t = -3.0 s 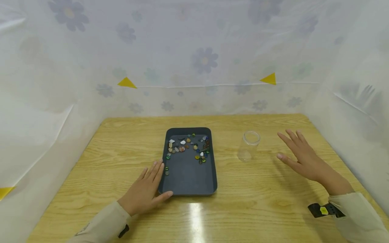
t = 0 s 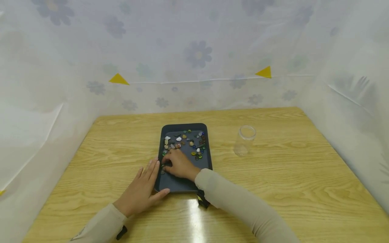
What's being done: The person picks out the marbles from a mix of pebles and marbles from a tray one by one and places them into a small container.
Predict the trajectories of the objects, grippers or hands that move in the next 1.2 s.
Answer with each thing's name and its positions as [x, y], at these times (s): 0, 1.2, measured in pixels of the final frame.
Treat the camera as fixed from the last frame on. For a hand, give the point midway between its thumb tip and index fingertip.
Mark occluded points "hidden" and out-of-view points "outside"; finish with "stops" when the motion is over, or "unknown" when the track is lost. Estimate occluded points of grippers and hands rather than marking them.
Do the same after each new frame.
green glass marble: [163, 165] [170, 150]
right hand: [164, 166] [171, 152]

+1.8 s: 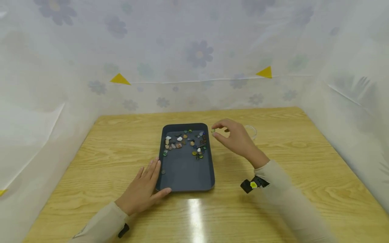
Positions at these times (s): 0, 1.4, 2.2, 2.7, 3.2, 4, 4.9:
green glass marble: [213, 130] [249, 128] hidden hidden hidden hidden hidden
right hand: [214, 132] [251, 130] [249, 131] [250, 130] [242, 126] [201, 151] [197, 158]

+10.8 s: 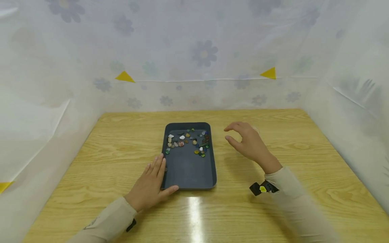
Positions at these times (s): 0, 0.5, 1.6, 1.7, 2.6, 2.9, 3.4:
green glass marble: [203, 155] [203, 155] [203, 155] [203, 155] [203, 154] [204, 151] [209, 141]
right hand: [227, 135] [208, 149] [205, 155] [205, 155] [205, 155] [205, 151] [211, 143]

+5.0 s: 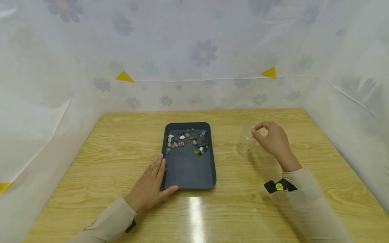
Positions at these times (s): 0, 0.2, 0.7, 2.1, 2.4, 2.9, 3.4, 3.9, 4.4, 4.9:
right hand: [255, 131] [255, 131] [255, 131] [245, 128] [230, 132] [224, 134] [210, 143] [206, 148] [207, 150] [208, 151]

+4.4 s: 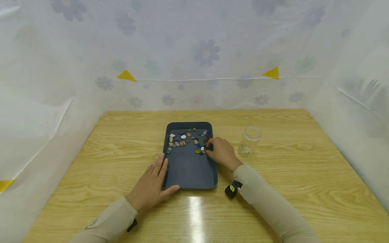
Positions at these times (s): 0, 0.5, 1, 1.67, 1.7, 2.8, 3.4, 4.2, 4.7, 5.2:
blue glass marble: [207, 149] [208, 149] [208, 148] [213, 138] [215, 137] [255, 130] [254, 129] hidden hidden hidden
right hand: [208, 150] [209, 151] [209, 150] [215, 139] [215, 138] [256, 131] [256, 131] [256, 130] [254, 127] [233, 126]

